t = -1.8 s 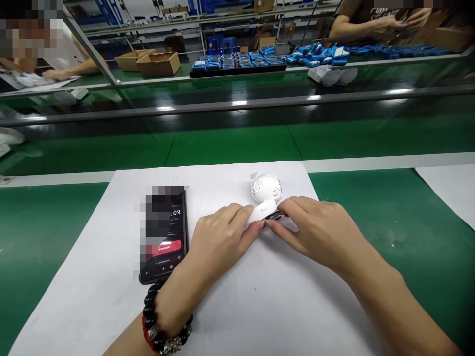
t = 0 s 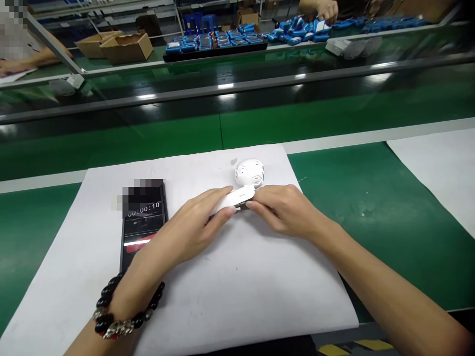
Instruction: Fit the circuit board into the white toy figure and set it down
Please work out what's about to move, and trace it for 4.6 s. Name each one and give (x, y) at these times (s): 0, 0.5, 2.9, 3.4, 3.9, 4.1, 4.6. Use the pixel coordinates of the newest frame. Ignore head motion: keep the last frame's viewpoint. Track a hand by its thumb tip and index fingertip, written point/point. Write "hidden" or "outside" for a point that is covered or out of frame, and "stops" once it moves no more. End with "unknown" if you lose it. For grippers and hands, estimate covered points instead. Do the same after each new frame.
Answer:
white toy figure with blue cap: (243, 190) (243, 185) (179, 180) (192, 178) (185, 183) (192, 189) (194, 184)
black circuit board: (241, 206) (236, 204) (180, 220) (220, 193) (218, 196) (228, 201) (215, 208)
left hand: (231, 206)/(236, 193) (224, 202)/(225, 189) unknown
right hand: (250, 203)/(263, 214) (246, 196)/(239, 186) (188, 181)/(187, 178) (215, 192)/(219, 173) (213, 204)/(218, 177) (220, 214)/(218, 183) (218, 212)/(212, 191)

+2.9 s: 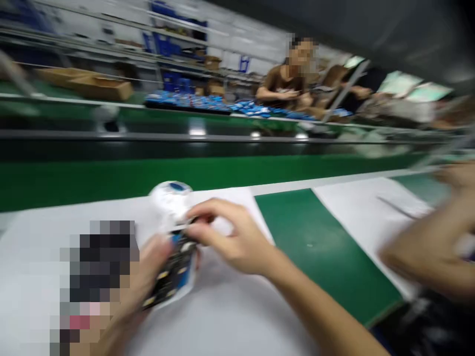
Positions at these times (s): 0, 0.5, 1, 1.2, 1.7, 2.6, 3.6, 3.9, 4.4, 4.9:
white toy figure with blue cap: (173, 229) (176, 224) (168, 229) (173, 235) (179, 231) (180, 239) (185, 249) (168, 236) (173, 232) (181, 231)
black circuit board: (172, 271) (204, 238) (202, 241) (210, 245) (200, 254) (189, 271) (185, 308) (187, 280) (195, 273) (198, 266)
right hand: (182, 230)/(180, 227) (200, 237)/(203, 218) (197, 250)/(202, 223) (203, 260)/(204, 229) (203, 257)/(199, 237) (204, 242)/(195, 250) (187, 326)/(178, 301) (199, 285)/(190, 260) (191, 276)/(180, 271) (200, 262)/(196, 252)

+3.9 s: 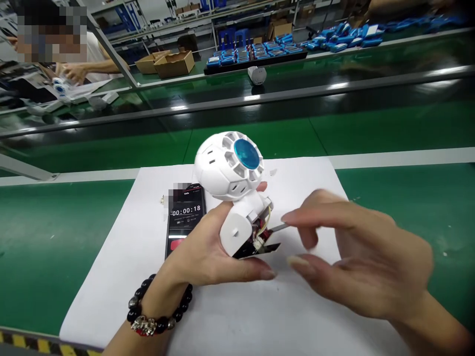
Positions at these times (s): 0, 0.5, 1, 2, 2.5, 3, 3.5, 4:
white toy figure with blue cap: (239, 196) (242, 193) (249, 194) (246, 196) (246, 194) (250, 201) (244, 212) (247, 221)
black circuit board: (263, 243) (267, 238) (270, 232) (276, 228) (268, 231) (268, 244) (267, 273) (275, 301)
left hand: (271, 279)/(267, 187) (274, 252)/(270, 202) (279, 261)/(276, 196) (278, 234)/(263, 212) (281, 249)/(272, 191) (274, 278)/(281, 197) (300, 339)/(291, 214) unknown
right hand: (279, 253)/(274, 226) (265, 240)/(254, 232) (275, 229)/(271, 218) (265, 224)/(269, 221) (266, 245)/(268, 216) (273, 236)/(271, 234) (278, 265)/(272, 259) (286, 300)/(275, 284)

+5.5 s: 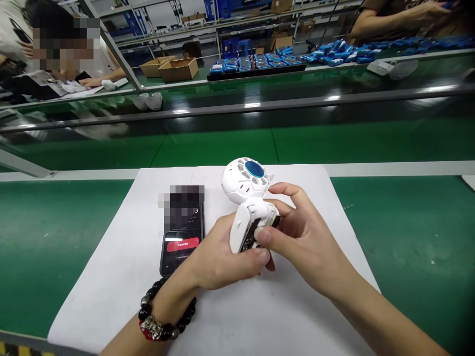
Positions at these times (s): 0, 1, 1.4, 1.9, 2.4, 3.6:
white toy figure with blue cap: (249, 206) (269, 205) (257, 201) (243, 206) (274, 219) (291, 216)
black circuit board: (260, 231) (270, 222) (254, 226) (234, 238) (265, 251) (285, 239)
left hand: (277, 267)/(284, 228) (291, 244)/(272, 228) (258, 202)/(264, 203) (249, 199)/(251, 217) (268, 215)/(283, 232) (308, 267)/(292, 241)
right hand: (253, 234)/(268, 192) (271, 197)/(290, 196) (283, 183)/(275, 176) (277, 186)/(275, 177) (296, 171)/(265, 188) (314, 164)/(281, 187)

